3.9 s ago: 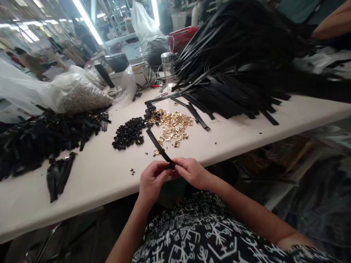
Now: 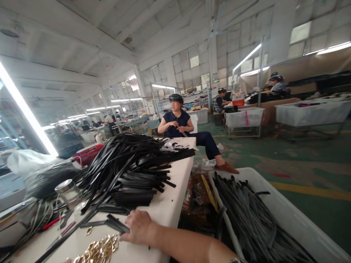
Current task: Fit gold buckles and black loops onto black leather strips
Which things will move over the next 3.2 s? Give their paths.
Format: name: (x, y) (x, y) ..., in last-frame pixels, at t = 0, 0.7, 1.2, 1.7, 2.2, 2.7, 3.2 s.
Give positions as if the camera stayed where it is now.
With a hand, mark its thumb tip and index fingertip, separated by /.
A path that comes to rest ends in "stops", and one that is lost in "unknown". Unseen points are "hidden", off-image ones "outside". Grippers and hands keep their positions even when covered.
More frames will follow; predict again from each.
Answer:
black leather strip: (118, 223) outside outside outside outside outside outside
right hand: (119, 245)/(128, 229) (131, 214)/(129, 217) outside outside outside outside outside

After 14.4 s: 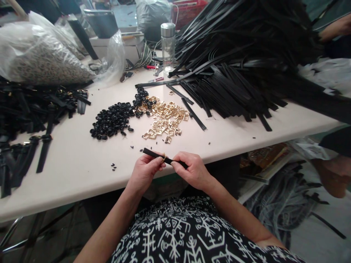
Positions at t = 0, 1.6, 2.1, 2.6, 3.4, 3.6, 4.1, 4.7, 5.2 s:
black leather strip: (166, 159) hidden hidden (164, 137) (168, 122) (164, 125) (163, 127) (161, 124) (156, 130)
gold buckle: (164, 157) hidden hidden (161, 148) (166, 144) hidden hidden hidden hidden
small black loop: hidden hidden hidden hidden hidden hidden (140, 130) (161, 139) (162, 143)
right hand: (173, 163)/(175, 168) (170, 171)/(173, 173) unknown

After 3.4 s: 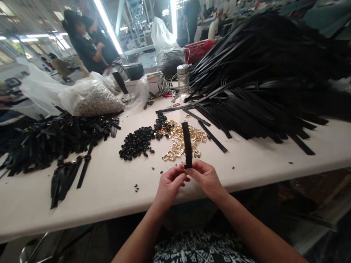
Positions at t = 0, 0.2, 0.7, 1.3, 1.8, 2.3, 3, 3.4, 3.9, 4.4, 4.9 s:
black leather strip: (188, 146) (183, 149) (182, 151) (180, 149) (176, 154) (179, 156) (181, 154) (180, 154) (175, 158) (173, 157) (172, 165)
small black loop: hidden hidden (161, 153) (181, 163) (182, 167) (187, 171) hidden hidden hidden hidden hidden
left hand: (185, 173)/(186, 171) (159, 158)/(160, 156) (162, 155)/(160, 155) (182, 166)/(178, 168) (182, 170)/(178, 166) (184, 173)/(185, 170) (185, 172)/(185, 170) (187, 172)/(188, 170) (172, 157)/(171, 161) (185, 167)/(184, 170) (186, 172)/(186, 166)
right hand: (186, 169)/(184, 169) (189, 168)/(187, 172) (187, 168)/(189, 172) (187, 167)/(188, 170) (187, 171)/(188, 176) (187, 172)/(186, 176) (190, 174)/(182, 171) (186, 171)/(184, 171) (188, 172)/(187, 175) (188, 171)/(188, 175) (186, 175)/(185, 175)

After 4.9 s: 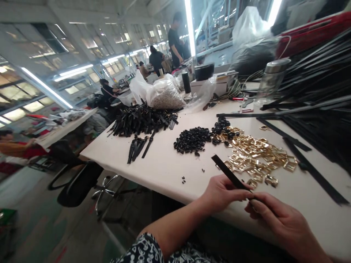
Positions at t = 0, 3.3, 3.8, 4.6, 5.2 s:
black leather strip: (233, 178) hidden hidden (160, 155) (160, 155)
black leather strip: (315, 172) (318, 163) (330, 164) (249, 214) (251, 214)
gold buckle: (252, 196) hidden hidden (165, 144) (165, 144)
right hand: (252, 198)/(246, 197) (325, 183)/(327, 182) (349, 191)/(330, 186) (253, 229)/(249, 213) (247, 213)/(243, 214)

